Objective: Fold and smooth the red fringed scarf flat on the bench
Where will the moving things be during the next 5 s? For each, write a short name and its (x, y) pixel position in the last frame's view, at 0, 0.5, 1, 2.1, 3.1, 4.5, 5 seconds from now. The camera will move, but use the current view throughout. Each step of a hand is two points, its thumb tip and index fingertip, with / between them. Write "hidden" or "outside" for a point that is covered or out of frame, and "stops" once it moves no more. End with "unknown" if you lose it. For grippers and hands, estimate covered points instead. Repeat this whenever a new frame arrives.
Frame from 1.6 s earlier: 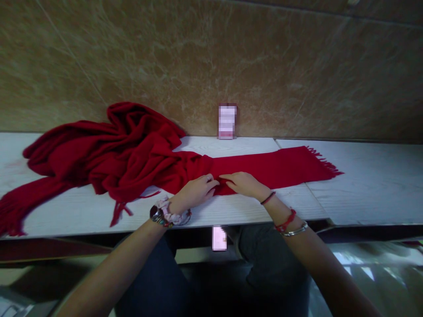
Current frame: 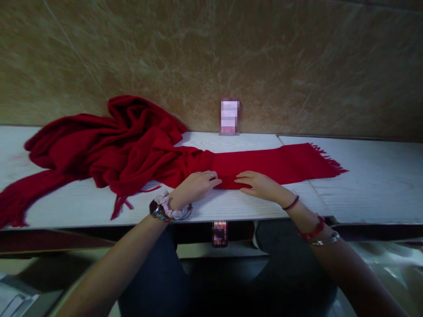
left hand: (215, 186)/(221, 182) (213, 182)/(219, 181) (210, 182)/(219, 181) (218, 179)/(220, 179) (218, 183)/(229, 166) (228, 170)/(226, 159) unknown
right hand: (241, 188)/(233, 181) (245, 176)/(240, 180) (258, 175)/(254, 179) (242, 175)/(237, 170) (240, 168)/(237, 162) (260, 156)/(258, 148) (250, 156)/(247, 149)

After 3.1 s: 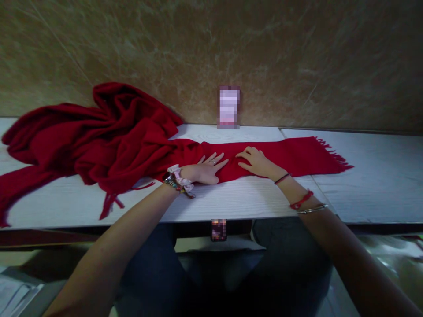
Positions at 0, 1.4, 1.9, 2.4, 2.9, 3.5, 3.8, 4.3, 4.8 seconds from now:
left hand: (215, 179)/(228, 161) (226, 165)/(225, 153) unknown
right hand: (239, 163)/(236, 157) (261, 150)/(258, 142) (250, 150)/(246, 143) (234, 160)/(228, 151) (262, 150)/(262, 141) (271, 162)/(270, 152) (259, 164)/(256, 151) (284, 173)/(275, 165) (290, 168)/(276, 164)

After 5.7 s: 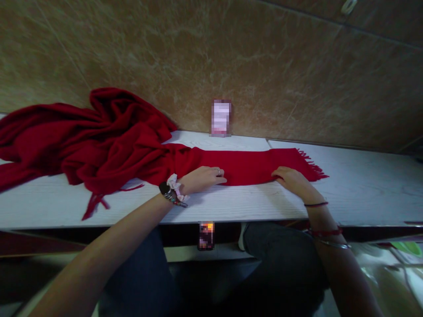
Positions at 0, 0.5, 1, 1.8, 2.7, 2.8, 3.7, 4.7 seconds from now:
left hand: (218, 182)/(225, 183) (223, 190)/(230, 185) (218, 180)/(230, 176) (225, 181)/(227, 181) (233, 190)/(238, 185) (233, 191)/(238, 185) (233, 195)/(237, 185) (227, 184)/(228, 173)
right hand: (278, 177)/(270, 177) (263, 184)/(257, 183) (259, 179)/(250, 177) (259, 177)/(255, 180) (252, 176)/(247, 173) (252, 175)/(246, 171) (243, 168)/(236, 167) (239, 165)/(236, 156)

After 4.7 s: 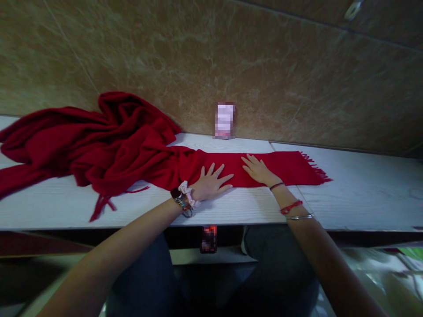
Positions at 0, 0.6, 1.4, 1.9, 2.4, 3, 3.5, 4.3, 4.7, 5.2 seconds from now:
left hand: (231, 186)/(232, 175) (228, 184)/(230, 174) (228, 187)/(236, 181) (239, 179)/(240, 178) (239, 182)/(244, 181) (234, 186)/(248, 187) (244, 193)/(248, 188) (237, 185)/(244, 182) (236, 186)/(243, 183) (236, 187)/(240, 176)
right hand: (243, 167)/(240, 158) (246, 167)/(243, 158) (263, 186)/(255, 179) (262, 177)/(255, 178) (266, 179)/(261, 181) (269, 182)/(263, 186) (263, 177)/(256, 173) (254, 175)/(249, 167) (249, 176)/(245, 167) (250, 172)/(245, 163)

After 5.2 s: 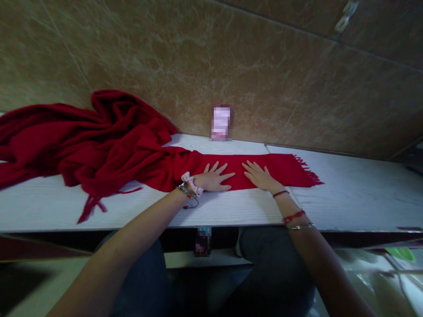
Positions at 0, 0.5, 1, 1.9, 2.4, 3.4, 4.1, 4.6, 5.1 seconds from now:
red fringed scarf: (198, 166) (197, 164) (196, 165) (197, 163) (196, 163) (200, 173) (205, 174) (226, 159) (227, 161)
left hand: (231, 189)/(236, 178) (233, 189)/(226, 167) (232, 188)/(228, 168) (231, 187)/(227, 169) (225, 182)/(223, 168) (219, 157)/(217, 158) (232, 155)/(232, 154) (256, 132)/(257, 132) (302, 147)/(300, 146)
right hand: (245, 175)/(241, 166) (237, 174)/(234, 163) (252, 174)/(250, 164) (245, 178)/(242, 167) (248, 184)/(242, 173) (231, 185)/(232, 189) (242, 186)/(239, 188) (279, 161)/(273, 163) (316, 179)/(309, 182)

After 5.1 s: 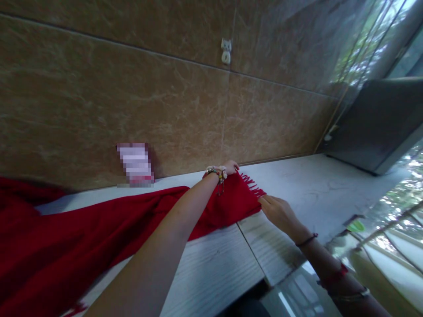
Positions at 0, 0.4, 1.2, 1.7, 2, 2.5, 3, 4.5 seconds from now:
red fringed scarf: (155, 216) (147, 213) (81, 230) (62, 252) (45, 257) (37, 264) outside (29, 277)
left hand: (243, 168)/(242, 166) (238, 180)/(238, 172) (167, 226)/(177, 207) (23, 276)/(44, 236) outside outside unknown
right hand: (265, 203)/(260, 206) (264, 205)/(256, 204) (188, 218)/(184, 211) (179, 215)/(183, 199) (180, 214)/(184, 199) (123, 277)/(136, 229) (136, 277)/(140, 240) (209, 235)/(205, 238)

